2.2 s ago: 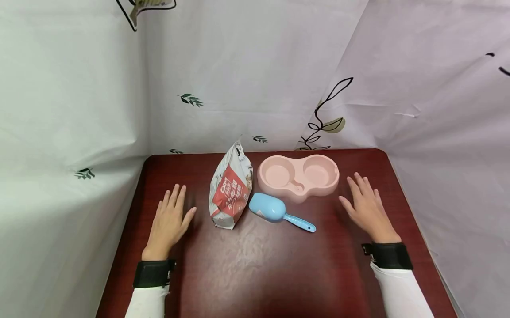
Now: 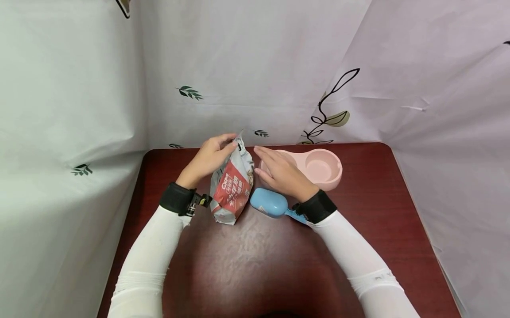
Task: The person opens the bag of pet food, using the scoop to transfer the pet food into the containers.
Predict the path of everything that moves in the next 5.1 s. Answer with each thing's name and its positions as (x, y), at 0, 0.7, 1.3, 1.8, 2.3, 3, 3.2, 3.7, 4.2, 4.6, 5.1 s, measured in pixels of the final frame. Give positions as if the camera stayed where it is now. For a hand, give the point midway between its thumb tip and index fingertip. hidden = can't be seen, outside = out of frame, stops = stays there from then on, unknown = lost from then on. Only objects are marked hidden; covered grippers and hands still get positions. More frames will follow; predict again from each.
right hand: (256, 159) (242, 151) (243, 145) stops

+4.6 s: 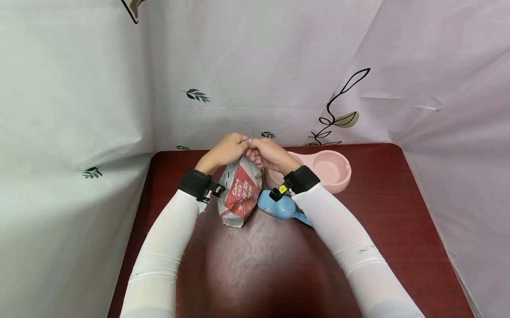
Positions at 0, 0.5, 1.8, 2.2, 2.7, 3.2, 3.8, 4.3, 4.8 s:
left hand: (246, 145) (244, 146) (247, 147) (247, 146) (246, 146) (244, 147) (243, 149) (241, 162) (235, 166)
right hand: (250, 149) (250, 149) (251, 152) (253, 151) (252, 151) (252, 151) (244, 161) (243, 163) (245, 166)

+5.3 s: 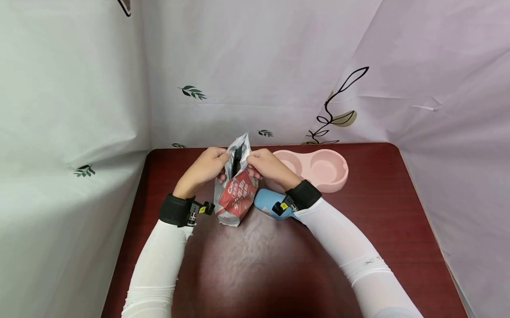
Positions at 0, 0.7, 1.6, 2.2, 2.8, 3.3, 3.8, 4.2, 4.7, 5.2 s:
red and white pet food bag: (237, 182) (237, 181) (238, 182) (239, 182) (233, 182) (221, 173) (217, 169) (218, 171) stops
left hand: (229, 161) (220, 158) (222, 162) (222, 166) (216, 162) (214, 153) (217, 149) (225, 156) (231, 157) (232, 158)
right hand: (250, 166) (266, 164) (268, 165) (261, 167) (257, 178) (244, 177) (235, 181) (241, 186) (245, 190) (266, 186)

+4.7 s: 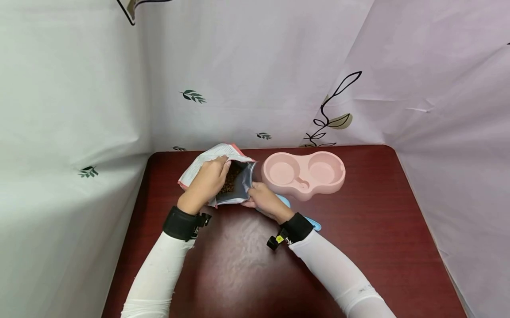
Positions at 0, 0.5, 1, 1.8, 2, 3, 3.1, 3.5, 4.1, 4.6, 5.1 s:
right hand: (244, 191) (265, 187) (285, 188) (306, 205) (306, 208) (301, 222) stops

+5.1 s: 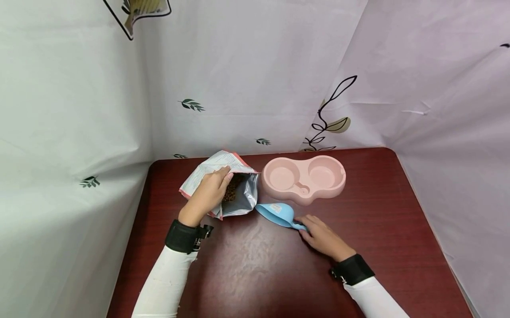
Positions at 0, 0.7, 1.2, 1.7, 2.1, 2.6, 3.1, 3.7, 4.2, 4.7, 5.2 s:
light blue plastic scoop: (283, 217) (283, 217) (282, 216) (284, 214) (281, 212) (286, 207) (284, 198) (268, 203) (262, 201) (257, 197) (251, 192)
right hand: (298, 226) (299, 229) (301, 228) (300, 227) (296, 232) (299, 224) (301, 216) (288, 216) (280, 215) (273, 208) (265, 201)

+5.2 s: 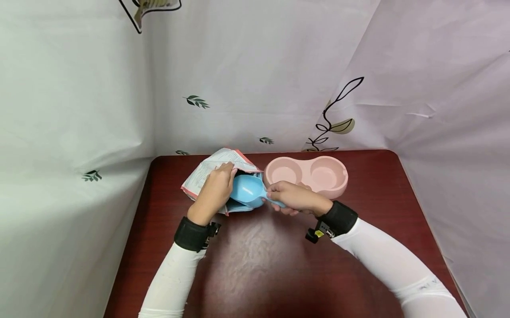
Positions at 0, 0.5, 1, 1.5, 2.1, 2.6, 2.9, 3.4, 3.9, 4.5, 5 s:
light blue plastic scoop: (255, 191) (254, 190) (249, 191) (247, 191) (240, 189) (237, 188) (238, 190) (245, 191) (254, 192) (268, 195) (292, 195)
right hand: (269, 200) (267, 199) (258, 197) (254, 197) (244, 198) (240, 198) (242, 198) (256, 200) (268, 203) (286, 205) (313, 208)

